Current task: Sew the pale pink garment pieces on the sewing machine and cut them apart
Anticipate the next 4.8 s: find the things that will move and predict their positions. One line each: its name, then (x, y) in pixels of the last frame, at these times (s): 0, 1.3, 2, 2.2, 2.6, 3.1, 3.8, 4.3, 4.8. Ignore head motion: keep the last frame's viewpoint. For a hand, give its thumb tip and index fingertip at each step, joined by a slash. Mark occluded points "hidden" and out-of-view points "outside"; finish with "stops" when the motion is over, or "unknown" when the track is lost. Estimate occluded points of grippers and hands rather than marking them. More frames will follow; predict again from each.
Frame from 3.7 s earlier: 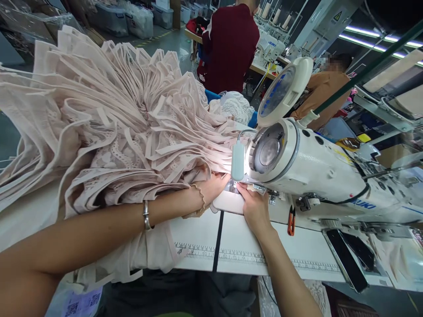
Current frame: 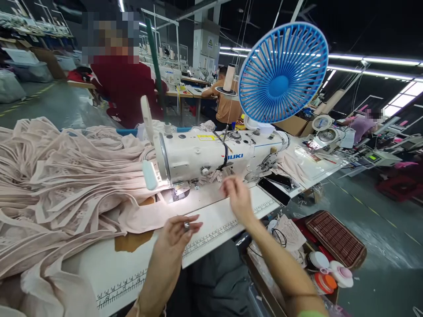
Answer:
orange thread snips: (232, 191) (232, 191) (232, 191) (232, 191) (232, 191) (232, 191) (232, 191) (237, 189) (240, 138)
small metal bobbin case: (186, 226) (193, 226) (199, 237) (208, 235) (217, 218) (214, 219) (206, 235) (207, 235) (209, 229)
left hand: (194, 228)/(188, 222) (195, 220)/(201, 235) (204, 228)/(208, 242) (213, 225)/(218, 240) (223, 210)/(227, 224) (221, 209)/(225, 223) (211, 224)/(218, 239) (215, 225)/(222, 241) (221, 216)/(227, 235)
right hand: (225, 179)/(221, 184) (239, 132)/(230, 127) (257, 156)/(254, 161) unknown

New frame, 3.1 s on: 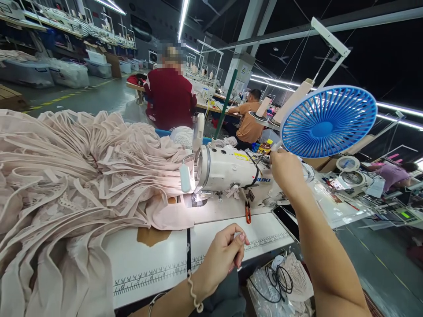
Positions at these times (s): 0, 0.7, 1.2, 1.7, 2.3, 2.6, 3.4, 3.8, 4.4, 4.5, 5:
orange thread snips: (248, 212) (248, 212) (253, 211) (270, 162) (239, 214) (243, 219) stops
small metal bobbin case: (238, 237) (231, 251) (231, 251) (241, 245) (195, 243) (191, 249) (189, 249) (191, 249) (187, 245) (186, 243) (188, 238)
left hand: (248, 228)/(246, 243) (240, 242)/(239, 258) (243, 243)/(244, 262) (258, 236)/(257, 257) (207, 238)/(204, 250) (207, 243)/(204, 250) (198, 242)/(202, 236) (197, 239)/(196, 242) (197, 241)/(197, 238) (196, 239)/(195, 236) (194, 236)/(192, 232)
right hand: (274, 155)/(268, 156) (272, 179)/(270, 177) (260, 211)/(253, 209) (276, 163)/(273, 163) (233, 219)/(232, 211) (193, 256)/(190, 245) (194, 249)/(191, 245) (204, 231)/(202, 238) (211, 241)/(204, 240) (207, 247)/(200, 243) (205, 251)/(192, 241)

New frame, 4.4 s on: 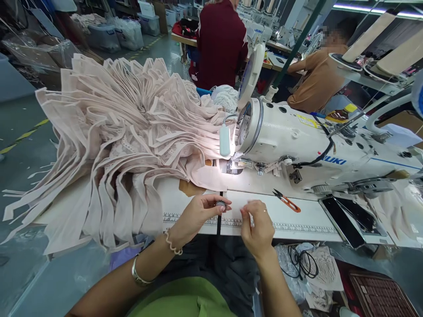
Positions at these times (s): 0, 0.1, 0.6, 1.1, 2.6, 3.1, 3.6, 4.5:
small metal bobbin case: (220, 207) (219, 205) (221, 201) (219, 202) (217, 205) (218, 208) (217, 206) (226, 190)
left hand: (230, 207)/(230, 204) (229, 205)/(228, 201) (227, 202)/(225, 196) (226, 200)/(223, 198) (217, 204)/(222, 200) (222, 205)/(226, 204) (223, 204)/(224, 204) (232, 187)/(229, 189)
right hand: (244, 211)/(238, 208) (239, 215)/(233, 209) (236, 218)/(225, 205) (247, 218)/(234, 201) (226, 204)/(223, 207) (247, 198)/(242, 200) (270, 201)/(265, 202) (287, 196)/(284, 194)

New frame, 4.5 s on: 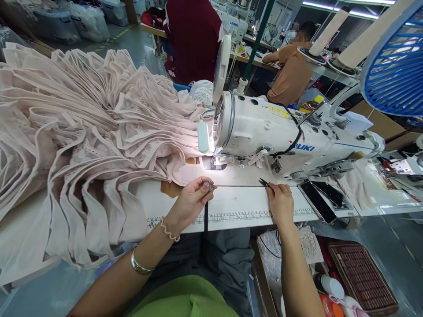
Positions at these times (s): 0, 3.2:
orange thread snips: (267, 185) (268, 196)
left hand: (213, 183)/(211, 185) (218, 275)/(228, 266)
right hand: (269, 185)/(266, 184) (225, 172)/(219, 166)

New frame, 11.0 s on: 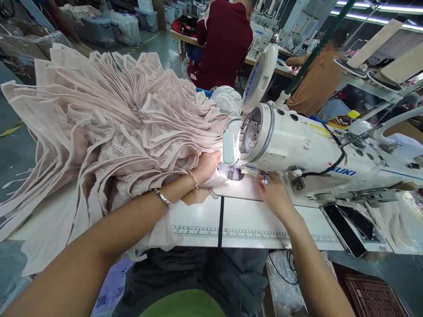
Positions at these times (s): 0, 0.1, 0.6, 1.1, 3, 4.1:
orange thread snips: hidden (279, 203) (239, 178) (221, 191) (289, 206) (289, 206)
pale pink garment piece: (210, 182) (211, 183) (214, 182) (214, 184) (217, 186) (199, 183)
left hand: (216, 161)/(218, 165) (217, 161)/(218, 165) (216, 160)/(218, 164) (223, 169)/(221, 169) (212, 167)/(213, 170) (192, 173)/(193, 178)

